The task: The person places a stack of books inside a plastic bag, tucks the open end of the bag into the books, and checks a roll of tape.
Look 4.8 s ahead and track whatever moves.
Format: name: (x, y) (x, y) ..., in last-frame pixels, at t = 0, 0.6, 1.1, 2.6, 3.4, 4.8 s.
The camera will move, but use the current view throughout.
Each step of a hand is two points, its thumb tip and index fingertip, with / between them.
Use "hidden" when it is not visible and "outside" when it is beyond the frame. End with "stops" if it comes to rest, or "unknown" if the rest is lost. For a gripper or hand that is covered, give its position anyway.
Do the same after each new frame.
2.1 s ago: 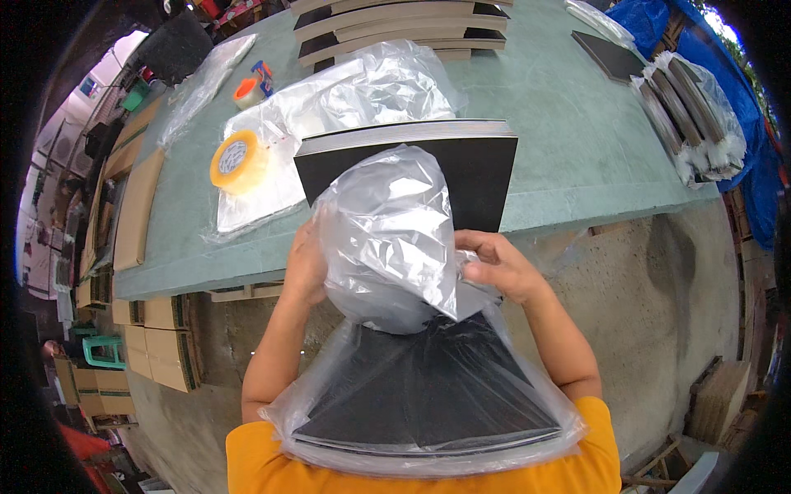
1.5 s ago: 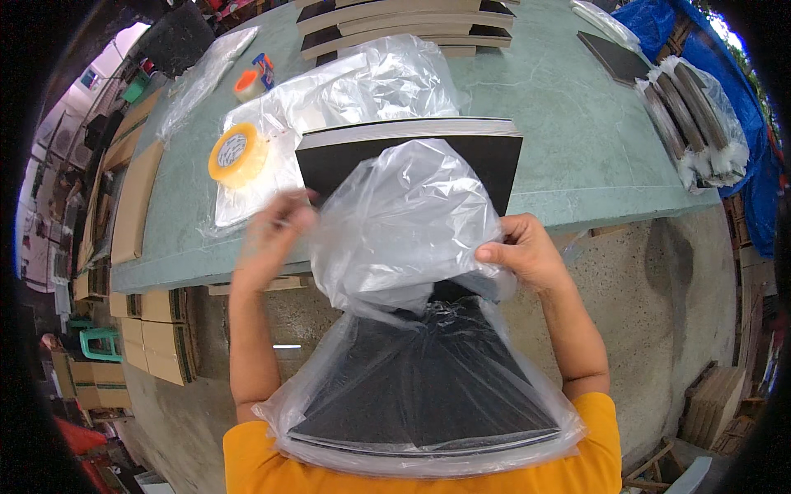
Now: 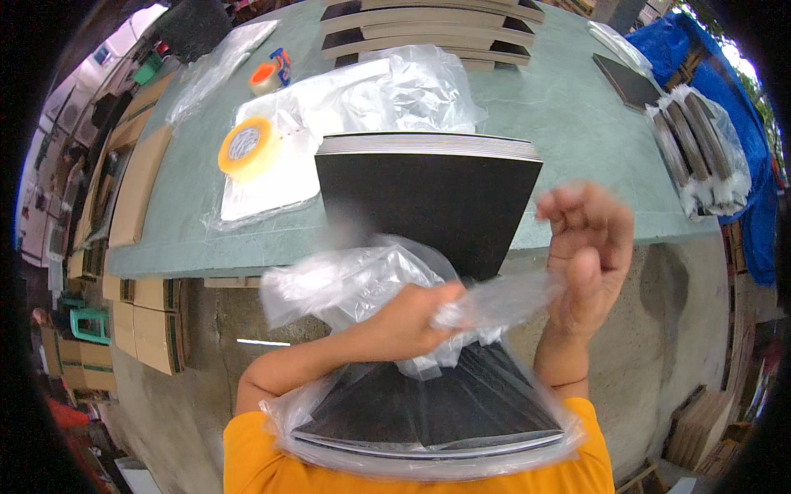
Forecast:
thin black and white book: (423, 207) (423, 207) (423, 207) (444, 300) (434, 237) (430, 390)
clear plastic bag: (395, 290) (417, 321) (437, 311) (444, 297) (432, 240) (430, 392)
left hand: (464, 321)/(455, 296) (381, 324)/(373, 317) (387, 368)/(391, 352) (344, 320)/(351, 307) (347, 328)/(348, 318) (373, 224)/(373, 201)
right hand: (487, 279)/(488, 238) (480, 358)/(456, 340) (510, 273)/(502, 248) (501, 319)/(492, 314) (497, 312)/(505, 307) (463, 335)/(459, 274)

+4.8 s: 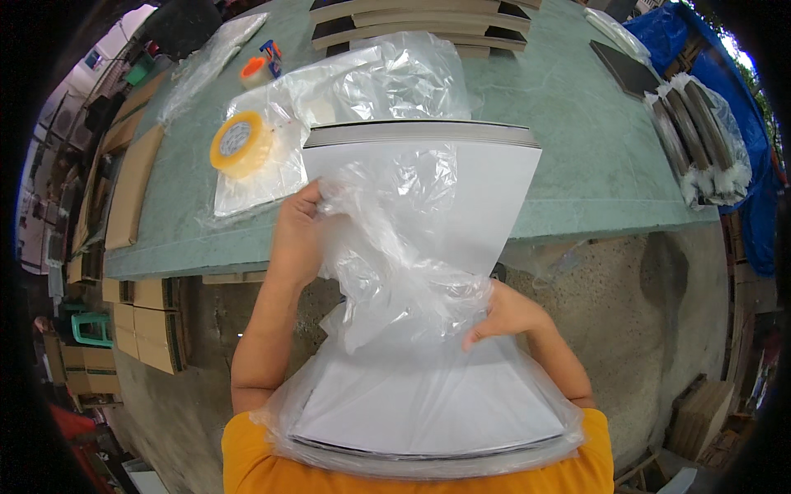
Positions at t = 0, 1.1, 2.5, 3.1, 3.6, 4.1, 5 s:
clear plastic bag: (389, 259) (385, 261) (376, 250) (397, 297) (428, 287) (405, 187) (425, 393)
left hand: (358, 219)/(357, 196) (272, 244)/(270, 227) (283, 218)/(266, 200) (407, 262)/(414, 259) (346, 314)/(342, 308) (273, 194)/(289, 138) (320, 288)/(321, 278)
right hand: (458, 329)/(452, 266) (498, 271)/(497, 253) (498, 273)/(491, 270) (453, 338)/(444, 338) (512, 319)/(502, 302) (545, 207)/(533, 156) (531, 262)/(520, 261)

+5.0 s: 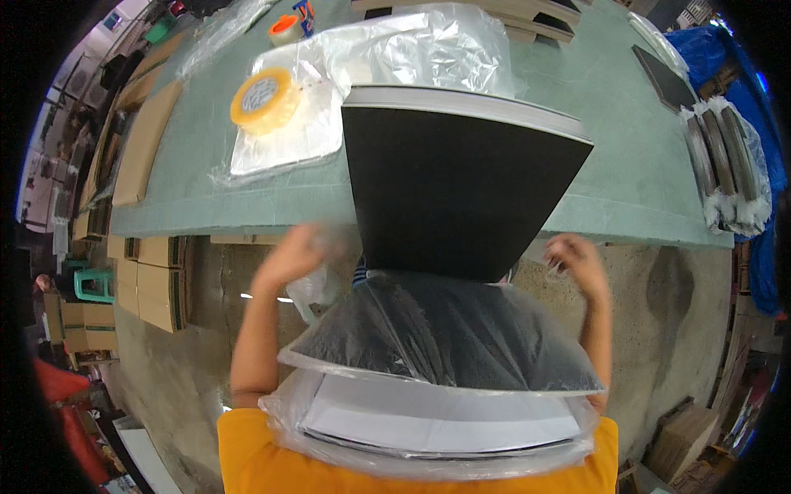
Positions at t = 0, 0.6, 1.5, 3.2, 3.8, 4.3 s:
clear plastic bag: (311, 287) (418, 283) (482, 236) (455, 319) (476, 291) (466, 254)
left hand: (339, 258)/(340, 247) (478, 261)/(475, 226) (473, 275)/(491, 224) (427, 340)/(443, 330) (381, 332)/(403, 315) (377, 300)/(378, 286)
right hand: (559, 259)/(548, 256) (449, 296)/(451, 283) (508, 257)/(504, 257) (501, 358)/(492, 350) (543, 317)/(546, 282) (559, 249)/(552, 235)

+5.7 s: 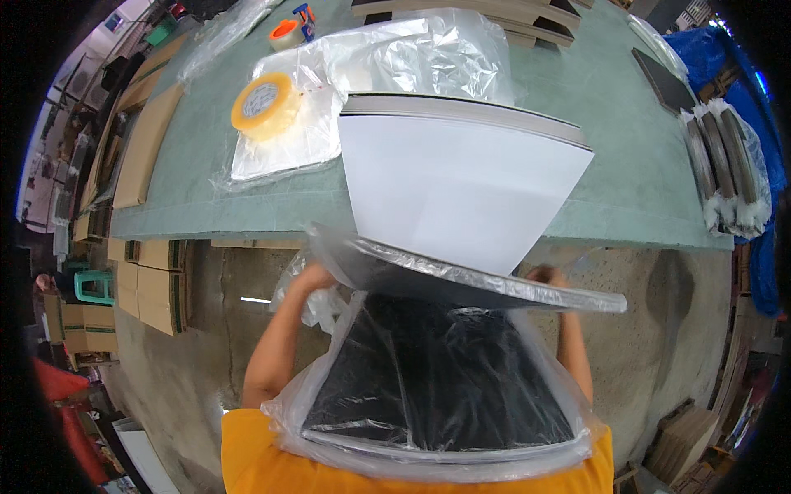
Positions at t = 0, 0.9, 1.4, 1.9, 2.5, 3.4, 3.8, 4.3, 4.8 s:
thin black and white book: (457, 284) (452, 378) (452, 378) (452, 378) (452, 378) (452, 378) (452, 378) (452, 378) hidden
thin black and white book: (451, 185) (451, 185) (451, 185) (451, 185) (451, 185) (451, 185) (451, 185) (454, 301) (445, 341)
clear plastic bag: (457, 282) (452, 382) (452, 382) (452, 382) (452, 382) (452, 382) (452, 382) (452, 382) hidden
clear plastic bag: (309, 300) (511, 244) (500, 273) (472, 230) (531, 211) (453, 285) (516, 172) (456, 302) (444, 345)
left hand: (347, 267)/(351, 257) (483, 231)/(491, 177) (459, 245)/(457, 215) (450, 257)/(446, 217) (500, 234)/(491, 210) (373, 315)/(368, 301) (315, 155)/(347, 110) (357, 282)/(370, 276) (370, 413)/(404, 411)
right hand: (538, 276)/(536, 278) (475, 259)/(469, 246) (514, 252)/(520, 256) (547, 262)/(541, 248) (538, 220)/(537, 193) (535, 301)/(539, 292) (601, 206)/(598, 161) (527, 309)/(519, 297) (512, 412)/(460, 381)

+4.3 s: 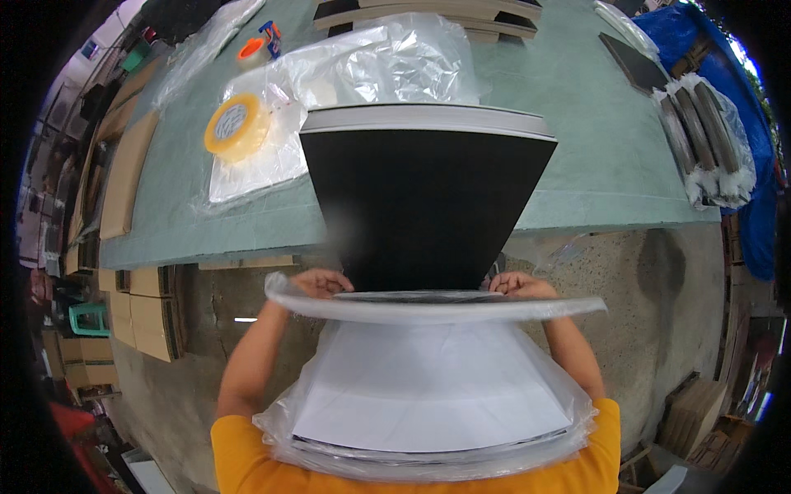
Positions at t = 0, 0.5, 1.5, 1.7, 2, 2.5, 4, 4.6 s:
thin black and white book: (433, 304) (422, 346) (427, 345) (426, 347) (427, 373) stops
clear plastic bag: (433, 306) (423, 349) (428, 346) (427, 349) (427, 376) stops
clear plastic bag: hidden (397, 74) (407, 53) (378, 32) (387, 130) (419, 250) (384, 250) (484, 265)
left hand: (336, 297)/(348, 289) (358, 425)/(392, 420) (382, 25)/(381, 21) (342, 3)/(348, 5) (346, 127)/(344, 119) (346, 213)/(364, 219) (296, 214)/(292, 220) (429, 235)/(432, 256)
right hand: (510, 302)/(501, 291) (502, 409)/(446, 384) (431, 317)/(425, 302) (430, 317)/(424, 303) (440, 304)/(433, 288) (520, 232)/(483, 222) (527, 250)/(514, 247) (483, 299)/(464, 296)

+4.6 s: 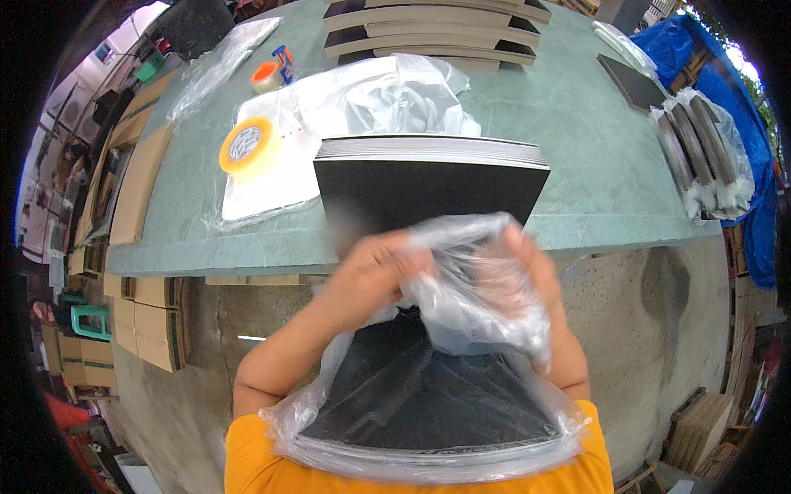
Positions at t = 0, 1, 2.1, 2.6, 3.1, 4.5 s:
clear plastic bag: (476, 284) (380, 226) (426, 394) stops
clear plastic bag: hidden (302, 282) (328, 297) (309, 307) (400, 296) (417, 292)
left hand: (424, 257)/(428, 275) (279, 196)/(281, 180) (319, 343)/(332, 331) (441, 293)/(443, 285) (395, 244)/(385, 238) (423, 262)/(423, 273)
right hand: (472, 313)/(457, 312) (550, 228)/(533, 192) (543, 317)/(522, 322) (424, 334)/(418, 310) (462, 315)/(457, 289) (444, 352)/(425, 346)

